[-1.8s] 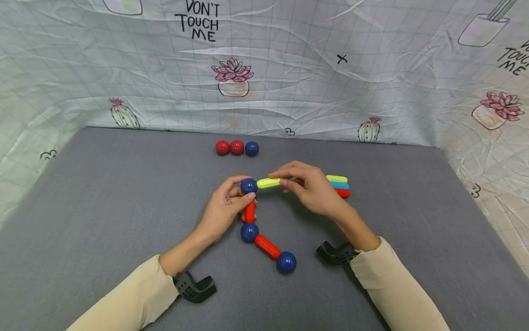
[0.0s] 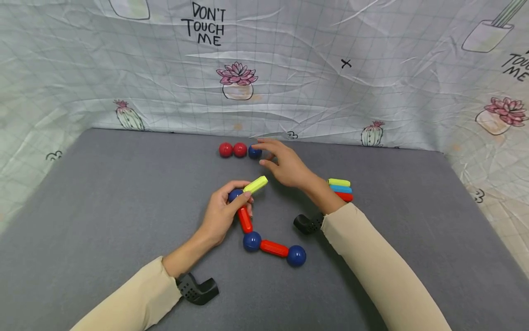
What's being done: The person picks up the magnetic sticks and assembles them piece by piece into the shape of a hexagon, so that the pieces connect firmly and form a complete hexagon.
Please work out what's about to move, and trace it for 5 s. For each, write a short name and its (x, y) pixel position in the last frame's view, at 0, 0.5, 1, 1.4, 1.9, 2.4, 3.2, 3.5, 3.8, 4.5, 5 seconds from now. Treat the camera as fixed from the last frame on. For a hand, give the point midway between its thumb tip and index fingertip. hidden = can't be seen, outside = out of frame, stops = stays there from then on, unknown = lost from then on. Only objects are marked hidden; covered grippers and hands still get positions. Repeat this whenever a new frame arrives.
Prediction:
blue magnetic ball: (255, 152) (262, 159) (274, 175) (285, 175) (285, 174) (285, 171) (278, 175) (276, 176) (275, 177) stops
right hand: (254, 154) (252, 160) (266, 176) (280, 176) (282, 172) (281, 168) (275, 169) (273, 170) stops

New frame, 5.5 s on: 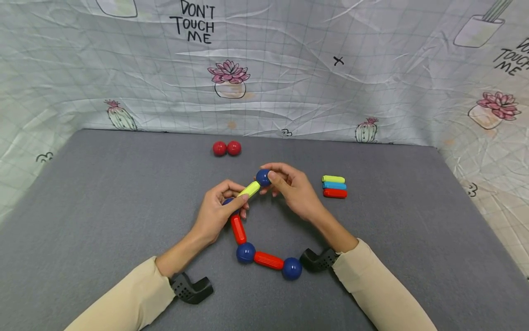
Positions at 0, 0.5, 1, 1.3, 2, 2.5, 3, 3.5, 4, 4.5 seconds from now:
chain of blue magnetic balls and red sticks: (246, 253) (246, 260) (245, 261) (246, 261) (246, 260) (247, 261) (252, 255) (258, 248) (260, 252) (260, 253)
yellow magnetic stick: (249, 191) (247, 196) (248, 196) (248, 196) (247, 196) (243, 198) (236, 195) (234, 193) (233, 198) (233, 200)
blue magnetic ball: (264, 177) (260, 182) (260, 183) (260, 183) (258, 181) (255, 181) (245, 176) (239, 173) (238, 176) (238, 178)
yellow magnetic stick: (333, 179) (333, 179) (333, 179) (331, 180) (332, 179) (334, 179) (337, 174) (317, 160) (285, 158) (265, 173)
left hand: (247, 196) (250, 196) (250, 197) (250, 196) (248, 192) (247, 187) (238, 180) stops
right hand: (263, 172) (282, 175) (335, 173) (338, 177) (339, 177) (339, 177) (343, 173) (323, 158) (291, 156) (269, 170)

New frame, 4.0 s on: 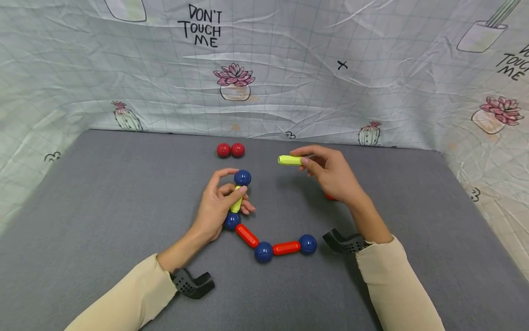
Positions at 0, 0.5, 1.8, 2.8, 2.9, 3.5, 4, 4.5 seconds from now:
chain of blue magnetic balls and red sticks: (264, 252) (263, 254) (266, 256) (268, 262) stops
yellow magnetic stick: (237, 199) (237, 200) (237, 205) (228, 219) stops
blue magnetic ball: (242, 177) (242, 179) (242, 184) (228, 194) stops
yellow magnetic stick: (290, 160) (270, 175) (261, 179) (248, 186) stops
red magnetic ball: (238, 150) (238, 150) (238, 150) (238, 150) (238, 150) (237, 150) (242, 153) (261, 169)
right hand: (295, 158) (273, 172) (265, 175) (248, 150) (242, 149) (235, 153) (238, 154) (254, 171)

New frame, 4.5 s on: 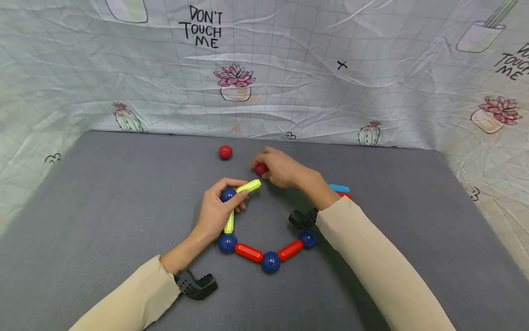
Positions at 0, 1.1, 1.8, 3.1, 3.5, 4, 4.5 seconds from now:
chain of blue magnetic balls and red sticks: (270, 262) (271, 263) (271, 263) (275, 265) (278, 268) stops
yellow magnetic stick: (229, 221) (230, 221) (230, 222) (231, 225) (230, 231) (230, 238) (230, 236)
blue magnetic ball: (228, 195) (229, 195) (229, 195) (230, 198) (231, 208) (229, 216) (227, 214)
yellow magnetic stick: (249, 187) (250, 187) (250, 187) (250, 189) (246, 194) (241, 199) (238, 195)
red magnetic ball: (262, 169) (282, 175) (272, 180) (267, 179) (261, 180) (253, 182) (248, 177)
right hand: (254, 171) (274, 178) (263, 183) (258, 182) (256, 183) (254, 180) (265, 175)

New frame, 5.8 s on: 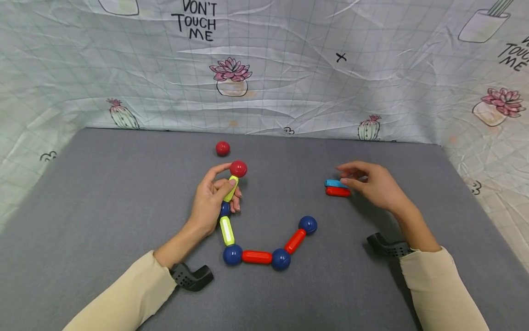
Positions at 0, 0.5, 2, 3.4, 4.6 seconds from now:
chain of blue magnetic balls and red sticks: (281, 259) (280, 254) (282, 257) (289, 261) (293, 257)
yellow magnetic stick: (227, 231) (225, 228) (227, 230) (231, 239) (233, 253)
blue magnetic ball: (224, 209) (222, 206) (225, 208) (224, 219) (219, 234)
yellow magnetic stick: (231, 188) (226, 186) (233, 189) (232, 198) (223, 211)
red magnetic ball: (238, 169) (231, 166) (243, 170) (239, 177) (223, 187)
light blue magnetic stick: (336, 184) (336, 183) (282, 176) (257, 173) (242, 176)
right hand: (339, 175) (341, 181) (286, 177) (263, 169) (242, 150)

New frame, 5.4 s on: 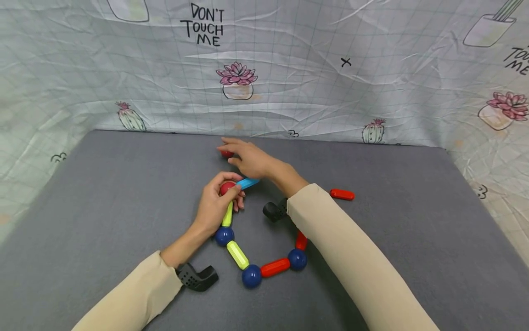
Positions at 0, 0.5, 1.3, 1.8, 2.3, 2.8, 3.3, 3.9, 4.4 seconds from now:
red magnetic ball: (226, 152) (248, 158) (277, 173) (277, 175) (274, 178) (272, 179) stops
left hand: (239, 182) (243, 184) (244, 184) (246, 186) (246, 186) (248, 187) stops
right hand: (221, 155) (241, 158) (268, 175) (268, 178) (264, 181) (262, 183) (273, 184) (336, 193) (344, 199)

